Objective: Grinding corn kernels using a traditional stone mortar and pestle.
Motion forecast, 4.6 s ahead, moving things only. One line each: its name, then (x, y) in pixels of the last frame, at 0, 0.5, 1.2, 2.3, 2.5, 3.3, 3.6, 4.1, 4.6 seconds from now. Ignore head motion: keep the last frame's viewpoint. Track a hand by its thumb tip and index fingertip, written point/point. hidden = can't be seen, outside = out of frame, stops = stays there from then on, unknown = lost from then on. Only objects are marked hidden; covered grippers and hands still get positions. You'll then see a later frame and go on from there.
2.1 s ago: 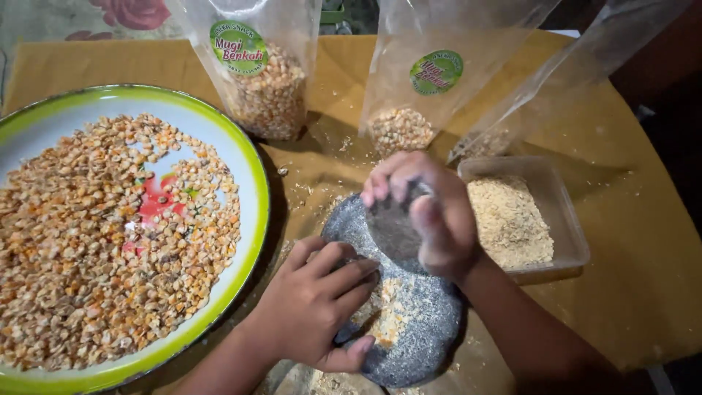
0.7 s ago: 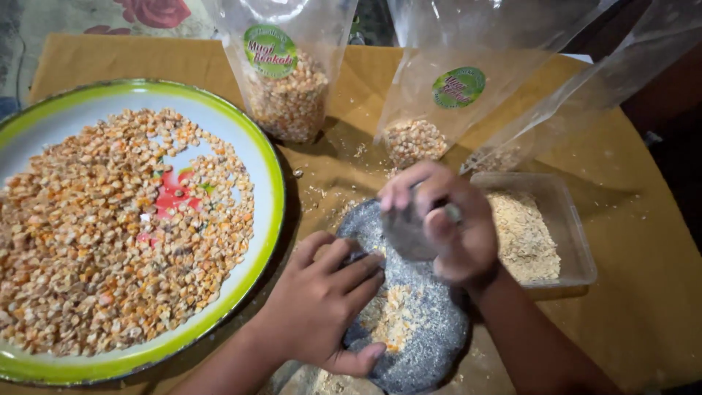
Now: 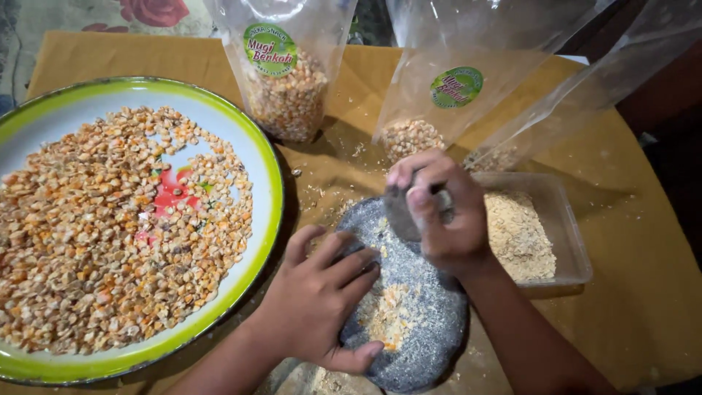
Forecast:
dark grey stone pestle: (412, 213) (416, 229) (402, 238) (412, 237) (399, 246) (406, 248) (406, 248) (399, 243) (405, 243)
left hand: (383, 350)/(373, 277) (388, 371)/(376, 256) (379, 357)/(366, 270) (384, 382)/(363, 274) (385, 387)/(356, 279) (386, 384)/(352, 280) (385, 384)/(348, 282) (389, 380)/(351, 289) (387, 367)/(371, 281)
right hand: (413, 190)/(413, 198) (415, 217)/(406, 208) (400, 197)/(389, 207) (427, 198)/(416, 211) (415, 229)/(407, 232) (429, 230)/(414, 244) (435, 231)/(419, 243) (406, 214)/(392, 228) (415, 211)/(402, 226)

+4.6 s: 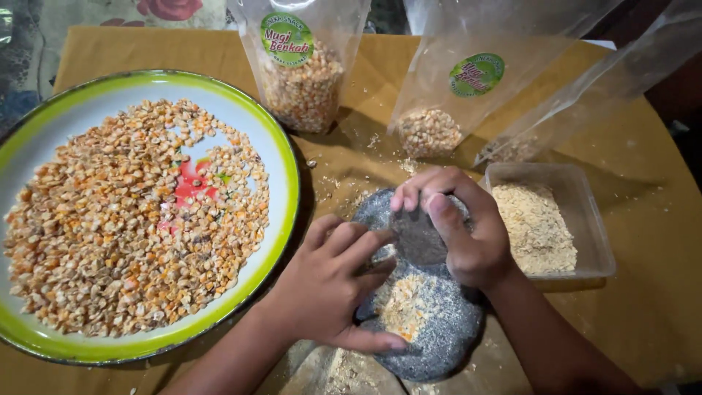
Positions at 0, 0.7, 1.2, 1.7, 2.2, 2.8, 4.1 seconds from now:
dark grey stone pestle: (424, 232) (419, 248) (409, 248) (411, 243) (435, 230) (424, 233) (439, 243)
left hand: (405, 353)/(388, 270) (406, 339)/(365, 293) (406, 346)/(364, 297) (406, 340)/(364, 294) (369, 266)/(372, 248) (368, 244)/(373, 204) (358, 229)/(375, 195)
right hand: (436, 198)/(421, 214) (443, 228)/(430, 245) (413, 227)/(405, 242) (418, 220)/(406, 236) (462, 208)/(441, 216) (426, 211)/(409, 224) (436, 275)/(432, 237)

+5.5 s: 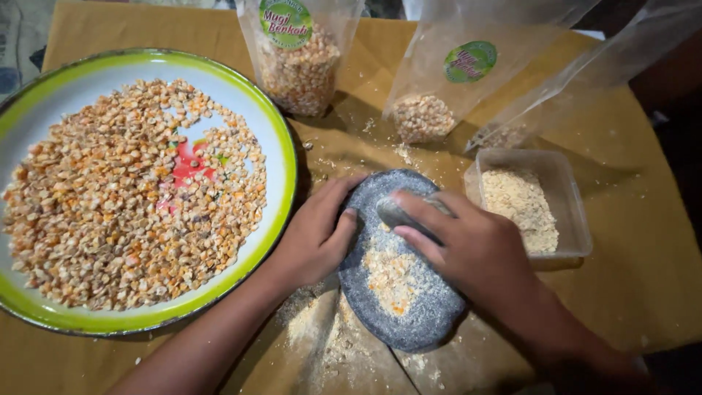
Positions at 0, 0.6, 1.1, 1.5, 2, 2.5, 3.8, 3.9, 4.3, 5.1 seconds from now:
dark grey stone pestle: (408, 215) (399, 222) (401, 250) (404, 262) (398, 272) (425, 204) (401, 246) (395, 241) (419, 189) (400, 248)
right hand: (399, 233)/(398, 195) (385, 240)/(384, 204) (391, 266)/(392, 230) (391, 283)/(397, 243) (387, 288)/(390, 254) (416, 212)/(424, 174) (378, 269)/(373, 237) (378, 263)/(371, 232) (404, 207)/(403, 171) (384, 260)/(368, 246)

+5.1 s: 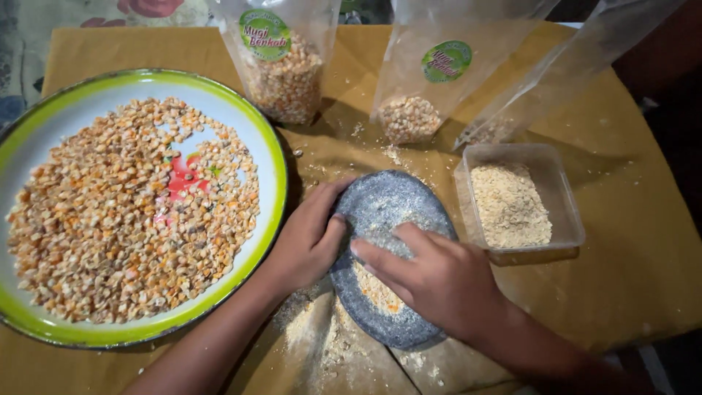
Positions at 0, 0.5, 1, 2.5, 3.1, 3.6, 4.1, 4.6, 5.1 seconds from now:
dark grey stone pestle: (388, 248) (398, 243) (382, 229) (404, 243) (392, 256) (398, 241) (395, 231) (409, 205) (394, 218)
right hand: (374, 261)/(357, 247) (385, 256)/(371, 239) (372, 248)/(354, 228) (389, 259)/(383, 243) (372, 269)/(368, 255) (377, 260)/(379, 241) (383, 246)/(378, 222) (416, 189)/(406, 175) (376, 223)/(380, 208)

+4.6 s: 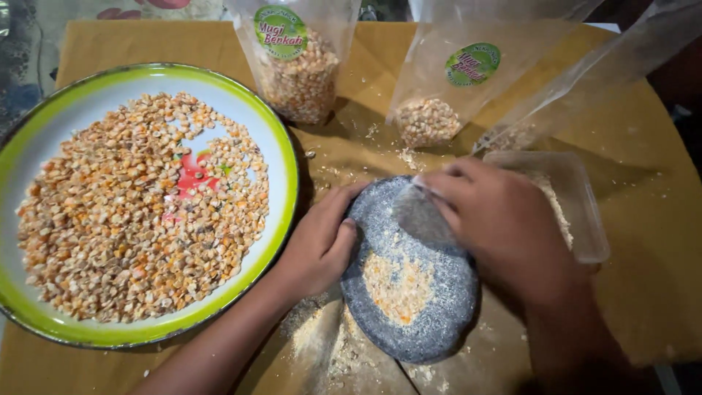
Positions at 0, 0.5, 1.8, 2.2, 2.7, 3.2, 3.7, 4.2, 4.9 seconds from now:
dark grey stone pestle: (423, 214) (407, 228) (440, 217) (397, 250) (391, 256) (401, 262) (437, 294) (419, 293) (449, 223)
right hand: (432, 198)/(421, 182) (388, 233)/(393, 217) (482, 168)/(440, 213) (362, 263)/(381, 251) (382, 260)/(376, 260) (398, 276)/(395, 270) (431, 293)/(448, 282) (412, 296)/(424, 295) (446, 215)/(460, 209)

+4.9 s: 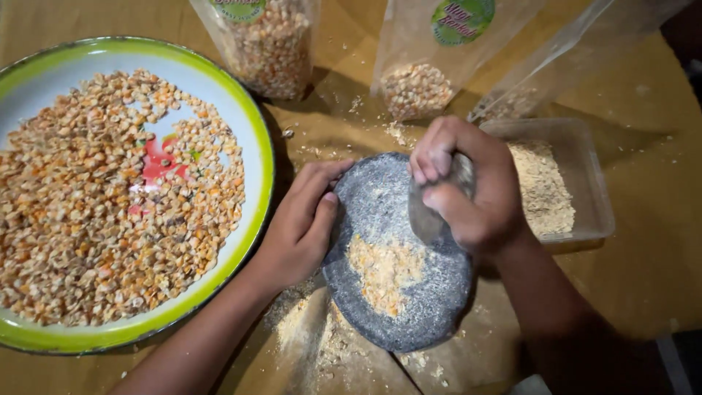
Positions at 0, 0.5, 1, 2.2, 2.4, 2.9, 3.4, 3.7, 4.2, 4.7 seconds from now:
dark grey stone pestle: (438, 201) (414, 242) (415, 253) (367, 214) (385, 243) (412, 223) (413, 257) (419, 294) (403, 271) (434, 200)
right hand: (434, 192)/(449, 184) (410, 246)/(423, 238) (407, 261)/(419, 259) (355, 198)/(360, 197) (376, 244)/(381, 238) (409, 231)/(416, 215) (404, 265)/(409, 260) (421, 312)/(416, 298) (395, 279)/(396, 274) (426, 198)/(430, 189)

